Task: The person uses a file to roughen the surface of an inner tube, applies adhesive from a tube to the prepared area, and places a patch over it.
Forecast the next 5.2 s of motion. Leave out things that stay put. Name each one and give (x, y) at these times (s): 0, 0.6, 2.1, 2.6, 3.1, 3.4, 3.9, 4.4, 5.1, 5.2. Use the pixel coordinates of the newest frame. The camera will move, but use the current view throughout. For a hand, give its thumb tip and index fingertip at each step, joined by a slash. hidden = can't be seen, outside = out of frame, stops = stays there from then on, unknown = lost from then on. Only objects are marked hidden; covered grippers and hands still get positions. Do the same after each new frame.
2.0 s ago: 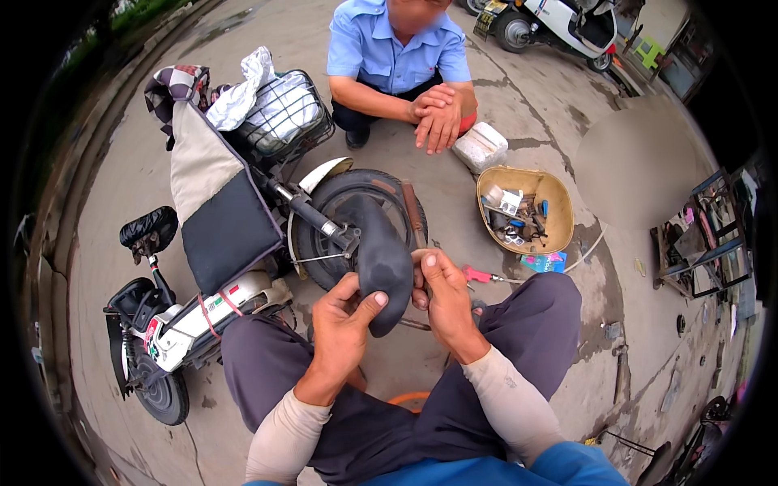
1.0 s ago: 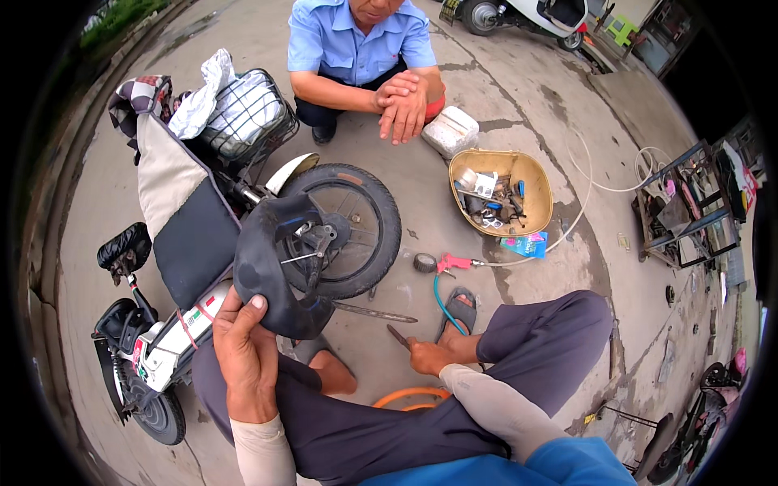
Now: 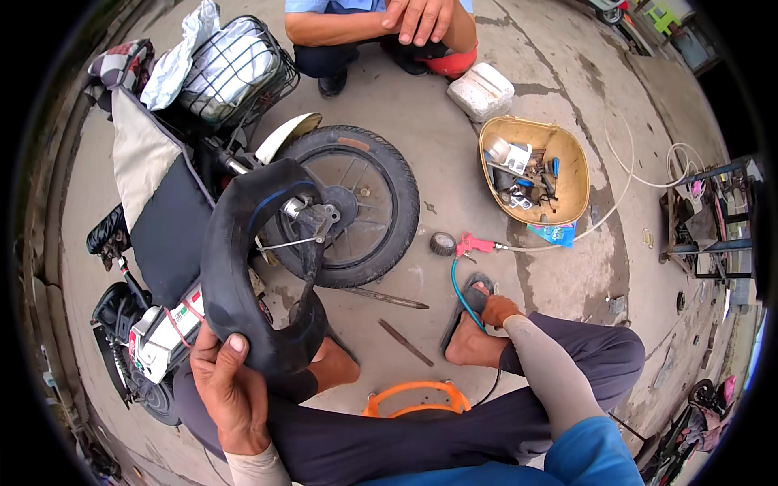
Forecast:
black rubber inner tube: (241, 273) (322, 277) (329, 229) (378, 196) (380, 196) (386, 194) (376, 202) (372, 205) (381, 208) (374, 207)
pink air inflator gun with gauge and hose: (473, 245) (479, 241) (502, 302) hidden hidden hidden hidden hidden (494, 263) (488, 264)
left hand: (238, 338)/(228, 297) (324, 336)/(321, 305) (317, 239)/(324, 221) (378, 229)/(382, 218) (437, 265)/(436, 243) (441, 269)/(440, 245) (430, 288)/(430, 265) (425, 290)/(422, 268) (418, 292)/(413, 276) (412, 291)/(406, 276)
right hand: (483, 317)/(487, 307) (490, 324)/(491, 322) (514, 206)/(515, 176) (401, 222)/(390, 202) (342, 220)/(350, 213) (342, 210)/(352, 216) (347, 208)/(356, 195) (346, 204)/(351, 191) (345, 211)/(346, 195) (332, 218)/(341, 198)

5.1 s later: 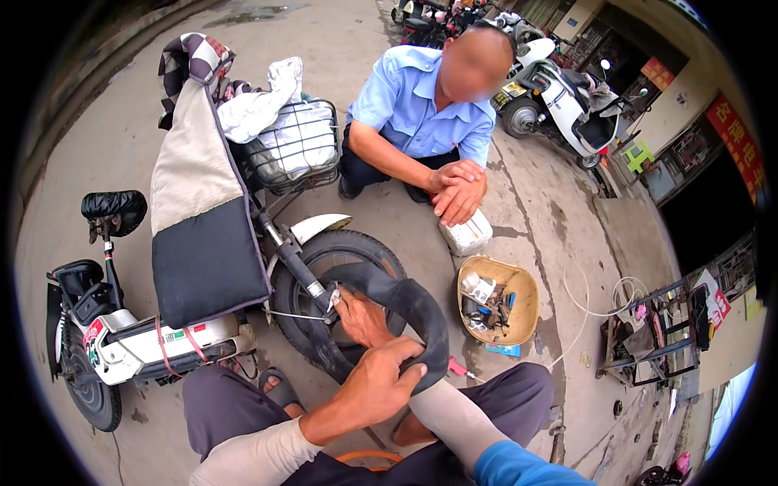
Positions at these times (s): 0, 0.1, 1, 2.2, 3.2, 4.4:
black rubber inner tube: (407, 310) (402, 308) (374, 322) (386, 327) (351, 317) (362, 319)
pink air inflator gun with gauge and hose: (456, 366) (452, 365) (462, 370) (438, 370) (443, 362) (434, 364)
left hand: (424, 369)/(419, 359) (419, 367)/(413, 358) (364, 335)/(370, 327) (388, 385)/(371, 332) (368, 374)/(342, 329) (383, 378)/(346, 327)
right hand: (340, 304)/(343, 291) (330, 306)/(339, 292) (370, 322)/(368, 312) (436, 384)/(448, 365) (437, 379)/(449, 361) (429, 380)/(440, 362)

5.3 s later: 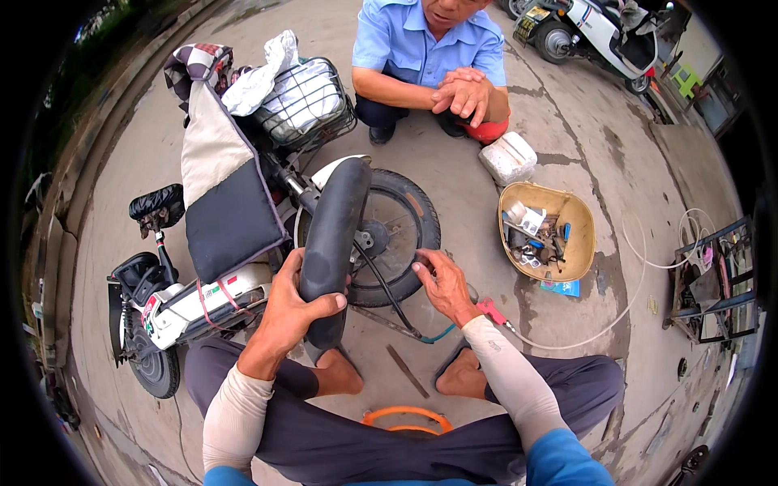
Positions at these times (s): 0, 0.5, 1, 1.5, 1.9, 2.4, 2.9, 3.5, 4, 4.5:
black rubber inner tube: (332, 243) (349, 244) (351, 246) (346, 245) (360, 243) (351, 246) (351, 247) (351, 245) (335, 249) (327, 248)
left hand: (346, 300)/(329, 252) (357, 305)/(339, 261) (361, 309)/(341, 263) (361, 309)/(340, 263) (369, 309)/(353, 264) (360, 307)/(344, 266) (359, 305)/(345, 264) (354, 293)/(349, 267) (335, 286)/(337, 269) (330, 278)/(330, 262)
right hand: (420, 265)/(423, 252) (343, 252)/(339, 238) (339, 252)/(334, 229) (344, 246)/(343, 232) (351, 246)/(350, 240) (351, 235)/(358, 229) (337, 229)/(344, 232) (397, 367)/(392, 355) (393, 362)/(395, 358) (403, 342)/(406, 339)

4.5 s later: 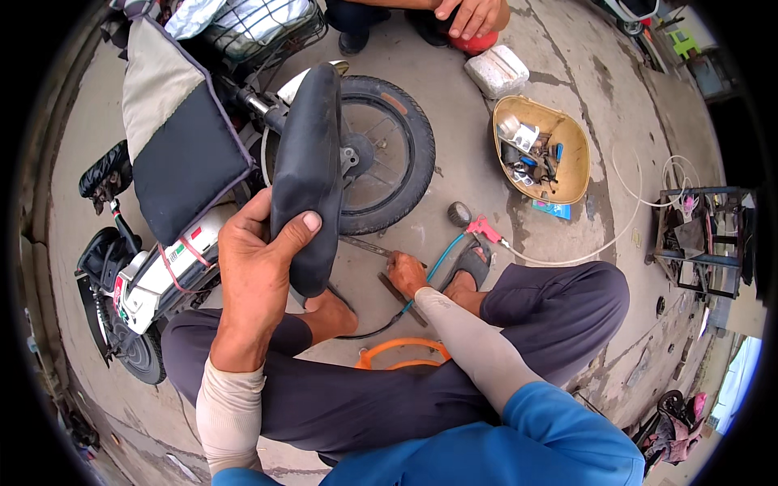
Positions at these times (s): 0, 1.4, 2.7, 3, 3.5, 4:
black rubber inner tube: (308, 176) (369, 190) (370, 188) (360, 180) (364, 197) (363, 203)
rusty flat metal file: (402, 299) (473, 201) (462, 183) (566, 149) (523, 233) (531, 223)
left hand: (317, 215)/(313, 194) (375, 224)/(372, 192) (370, 212)/(378, 175) (356, 206)/(360, 172) (365, 232)/(369, 192) (369, 257)/(371, 222)
right hand: (389, 269)/(391, 265) (417, 140)/(404, 153) (401, 146)/(391, 144) (499, 157)/(476, 134) (447, 214)/(442, 191) (400, 220)/(408, 184)

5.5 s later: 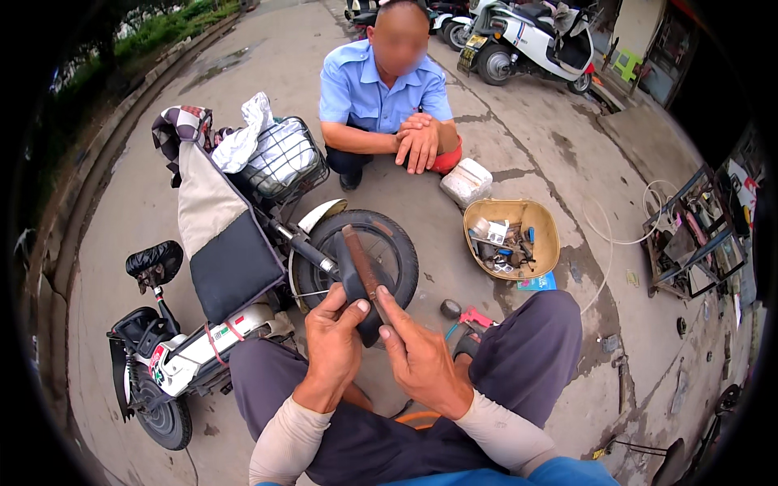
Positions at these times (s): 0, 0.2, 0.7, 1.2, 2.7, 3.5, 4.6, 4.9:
black rubber inner tube: (355, 286) (358, 289) (358, 285) (359, 282) (360, 280) (382, 283) stops
rusty flat metal file: (366, 275) (374, 288) (368, 267) (379, 252) (369, 269) (397, 280) stops
left hand: (371, 303)/(373, 281) (370, 306)/(375, 287) (370, 304)/(375, 285) (366, 305)/(370, 285) (378, 302)/(376, 303) (399, 309)/(405, 296) stops
right hand: (387, 335)/(386, 290) (390, 345)/(391, 302) (386, 331)/(386, 288) (390, 318)/(393, 271) (390, 323)/(384, 280) (407, 335)/(410, 294) stops

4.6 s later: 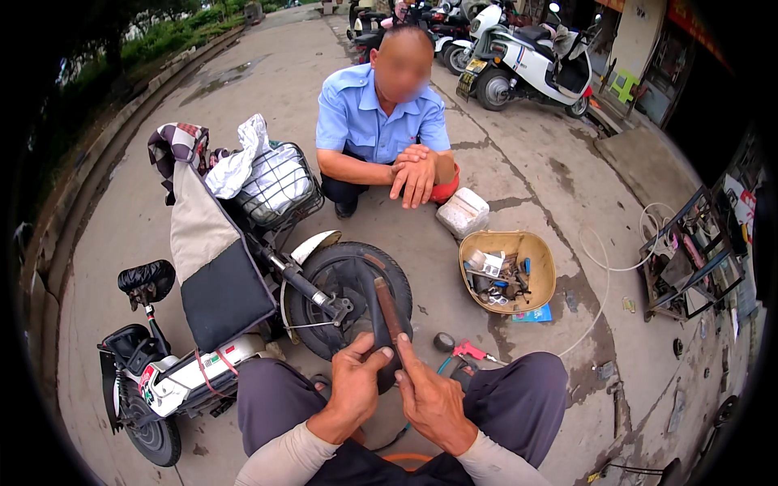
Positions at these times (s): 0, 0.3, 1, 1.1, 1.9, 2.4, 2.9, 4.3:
black rubber inner tube: (374, 318) (371, 319) (367, 318) (367, 318) (369, 320) (366, 321) (343, 334) (347, 330)
rusty flat metal file: (391, 320) (388, 321) (385, 320) (386, 320) (388, 321) (385, 328) (359, 336) (363, 299)
left hand: (391, 353)/(395, 339) (387, 353)/(391, 338) (385, 352)/(382, 349) (386, 353)/(384, 348) (385, 351)/(390, 339) (372, 345)/(372, 341) (358, 348)/(363, 332) (353, 351)/(359, 334)
right hand: (400, 379)/(404, 336) (396, 380)/(400, 336) (394, 378)/(398, 335) (394, 378)/(398, 335) (392, 375)/(397, 334) (385, 384)/(391, 345) (375, 393)/(377, 353) (376, 368)/(377, 321)

